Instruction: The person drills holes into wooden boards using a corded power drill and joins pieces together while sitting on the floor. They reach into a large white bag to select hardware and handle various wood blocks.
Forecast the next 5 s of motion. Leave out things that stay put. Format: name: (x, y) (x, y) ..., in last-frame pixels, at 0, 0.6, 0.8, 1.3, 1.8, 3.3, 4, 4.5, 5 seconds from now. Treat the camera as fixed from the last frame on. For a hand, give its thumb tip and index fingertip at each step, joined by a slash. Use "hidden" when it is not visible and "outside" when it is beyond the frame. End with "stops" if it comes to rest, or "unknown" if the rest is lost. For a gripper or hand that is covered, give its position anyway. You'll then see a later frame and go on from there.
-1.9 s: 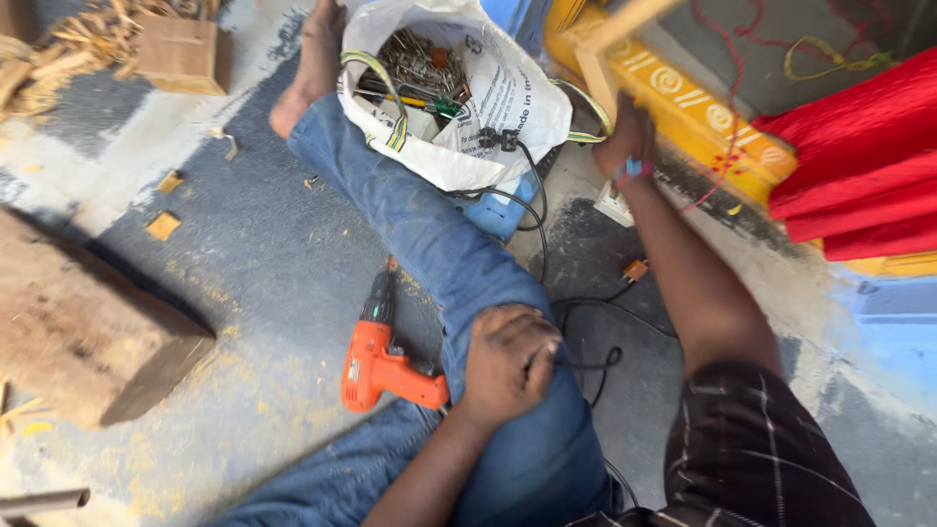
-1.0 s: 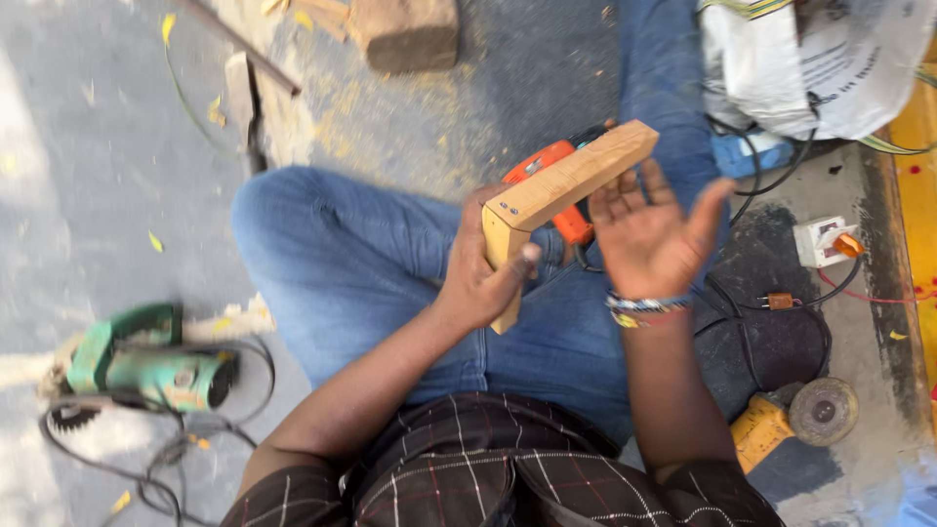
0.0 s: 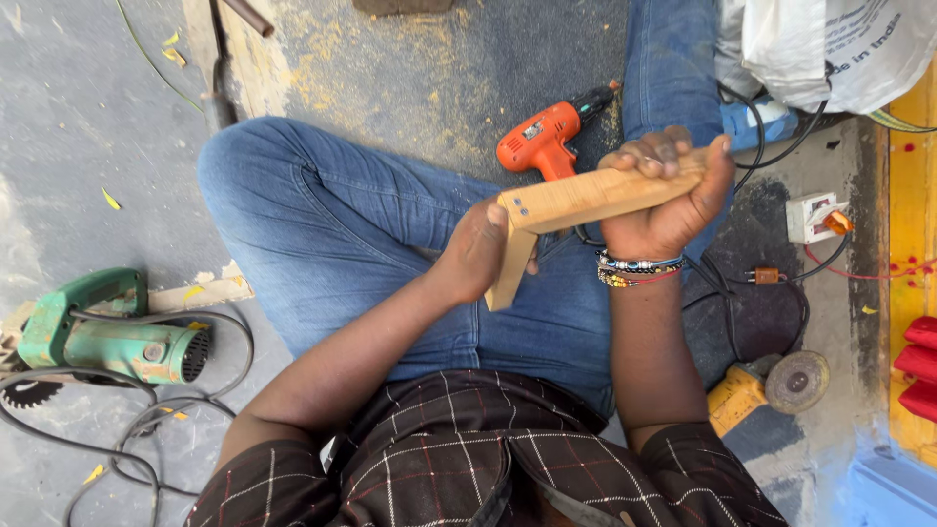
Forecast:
L-shaped wooden frame piece: (574, 201) (515, 107) outside outside outside (446, 24) (461, 38) (462, 33) (480, 48)
orange corded power drill: (542, 141) (542, 141) (531, 135) (532, 113) (607, 157) (541, 224) (528, 239) (534, 232) (524, 235)
left hand: (492, 205)/(539, 223) (441, 126)/(501, 145) (457, 94)/(478, 65) (449, 48)/(448, 6) (417, 19)/outside (437, 43)/(447, 9) (440, 42)/(461, 26) (439, 41)/(464, 28) (456, 51)/(476, 53)
right hand: (738, 143)/(686, 162) (610, 48)/(555, 66) (524, 121)/(554, 78) (528, 151)/(564, 64) (575, 203)/(578, 142) (512, 255)/(540, 191) (503, 269)/(534, 193) (505, 261)/(536, 189) (500, 262)/(527, 185)

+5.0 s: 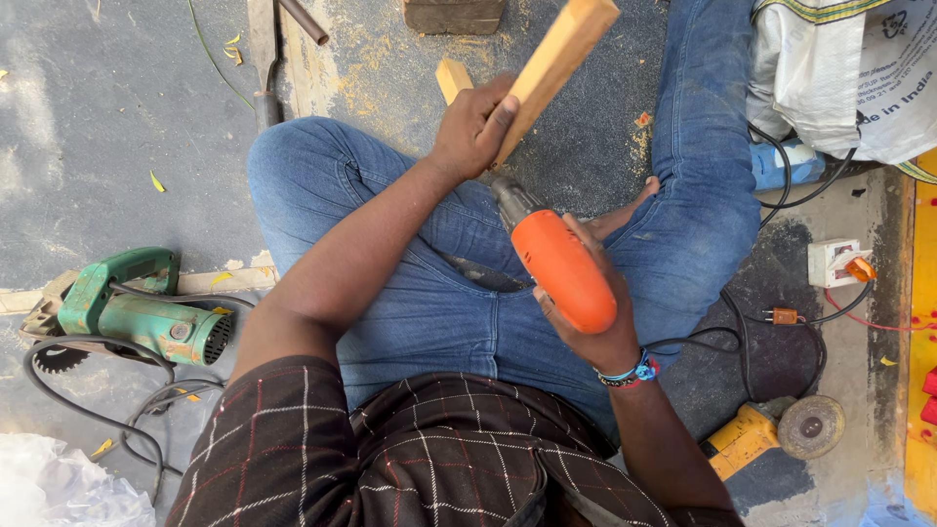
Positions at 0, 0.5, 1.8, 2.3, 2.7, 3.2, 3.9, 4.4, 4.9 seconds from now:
L-shaped wooden frame piece: (533, 91) (545, 133) (483, 72) (486, 115) (496, 116) (489, 121) (567, 84) (894, 203) outside
orange corded power drill: (559, 265) (531, 298) (557, 157) stops
left hand: (512, 91)/(526, 95) (529, 119)/(536, 117) (463, 39)/(511, 88) (483, 50)/(514, 96) (489, 64)/(508, 110) (483, 59)/(513, 107) (465, 48)/(493, 62) (644, 297)/(657, 288) (842, 304)/(866, 279)
right hand: (538, 288)/(572, 218) (538, 322)/(546, 250) (517, 174)/(515, 137) (516, 225)/(525, 205) (519, 229)/(529, 214) (517, 229)/(527, 204) (569, 192)/(585, 176) (896, 257)/(853, 215) outside

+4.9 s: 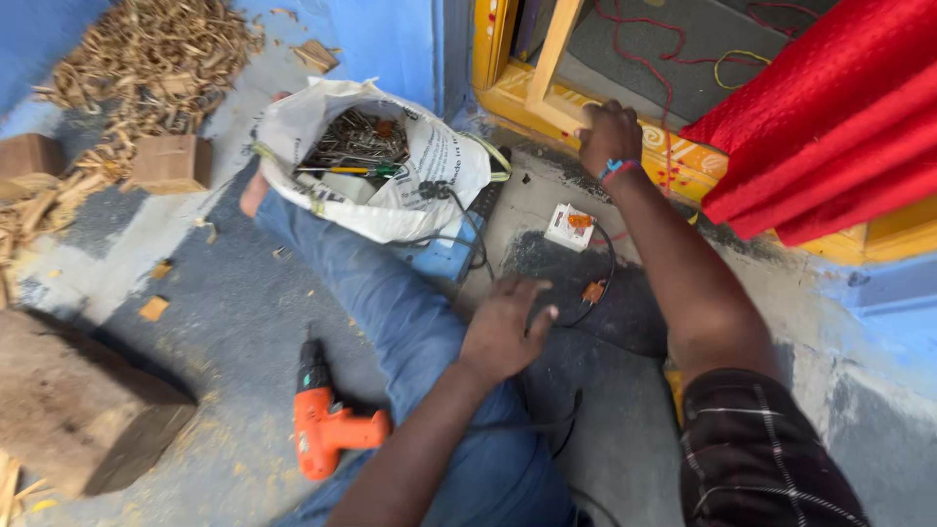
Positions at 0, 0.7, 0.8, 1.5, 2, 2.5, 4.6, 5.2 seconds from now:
L-shaped wooden frame piece: (545, 76) (522, 62) (523, 60) (542, 92) (549, 99) (539, 101) hidden hidden
left hand: (551, 316)/(544, 282) (591, 326)/(579, 258) (591, 325)/(580, 256) (585, 333)/(581, 284) (580, 366)/(582, 321) (576, 393)/(584, 349) (590, 368)/(591, 339) (588, 359)/(586, 323)
right hand: (579, 134)/(586, 112) (556, 99)/(563, 71) (557, 98)/(564, 71) (560, 102)/(565, 82) (554, 104)/(567, 91) (553, 110)/(557, 91) unknown

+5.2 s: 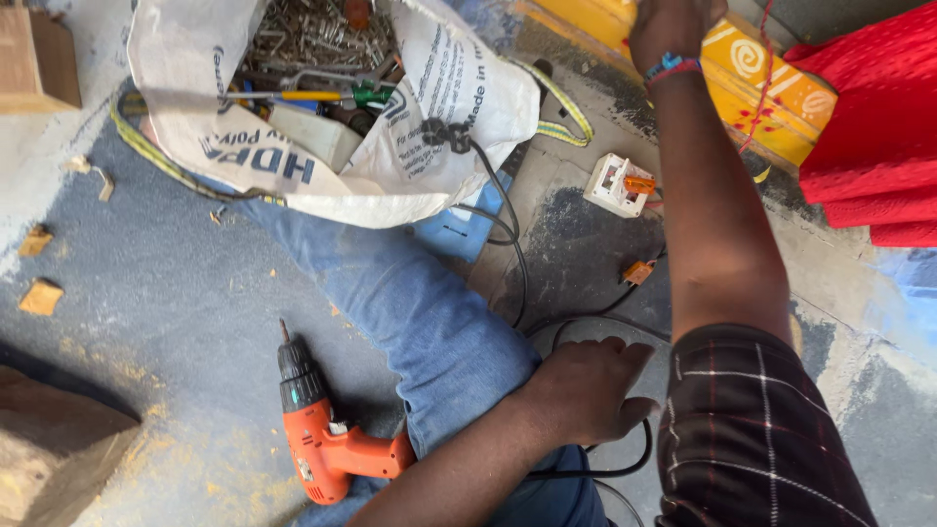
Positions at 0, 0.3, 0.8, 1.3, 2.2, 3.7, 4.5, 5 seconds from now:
L-shaped wooden frame piece: hidden outside outside outside outside outside outside (649, 108)
left hand: (652, 413)/(643, 350) (648, 428)/(645, 379) (648, 385)/(642, 325) (655, 382)/(657, 333) (639, 391)/(633, 337) (630, 409)/(627, 368) (632, 377)/(627, 339) (583, 299)/(577, 268)
right hand: (651, 4)/outside outside outside outside outside outside outside (644, 207)/(641, 178)

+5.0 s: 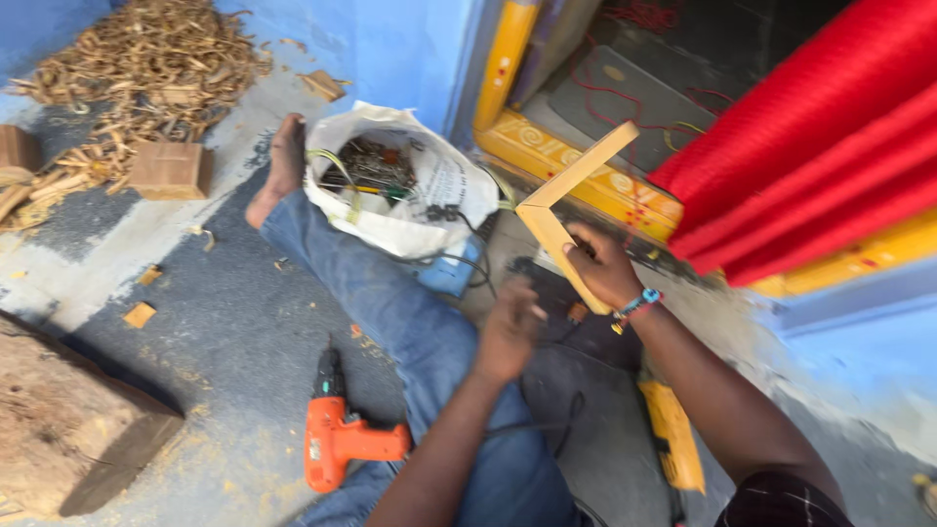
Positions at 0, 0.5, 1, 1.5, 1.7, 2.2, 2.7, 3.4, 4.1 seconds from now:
L-shaped wooden frame piece: (556, 190) (580, 313) (582, 193) (523, 120) (515, 128) (519, 136) (508, 123) (508, 127) (528, 140)
left hand: (538, 310)/(530, 288) (564, 355)/(561, 342) (572, 356)/(532, 285) (591, 360)/(560, 293) (593, 356)/(581, 316) (589, 355)/(587, 322) (578, 347)/(590, 327) (539, 322)/(533, 288) (537, 316)/(522, 282)
right hand: (566, 244)/(562, 230) (616, 308)/(575, 311) (555, 257)/(555, 239) (551, 158)/(546, 131) (544, 152)/(538, 126) (535, 147)/(529, 126) (533, 149)/(524, 122) (565, 127)/(558, 102) (580, 228)/(582, 196)

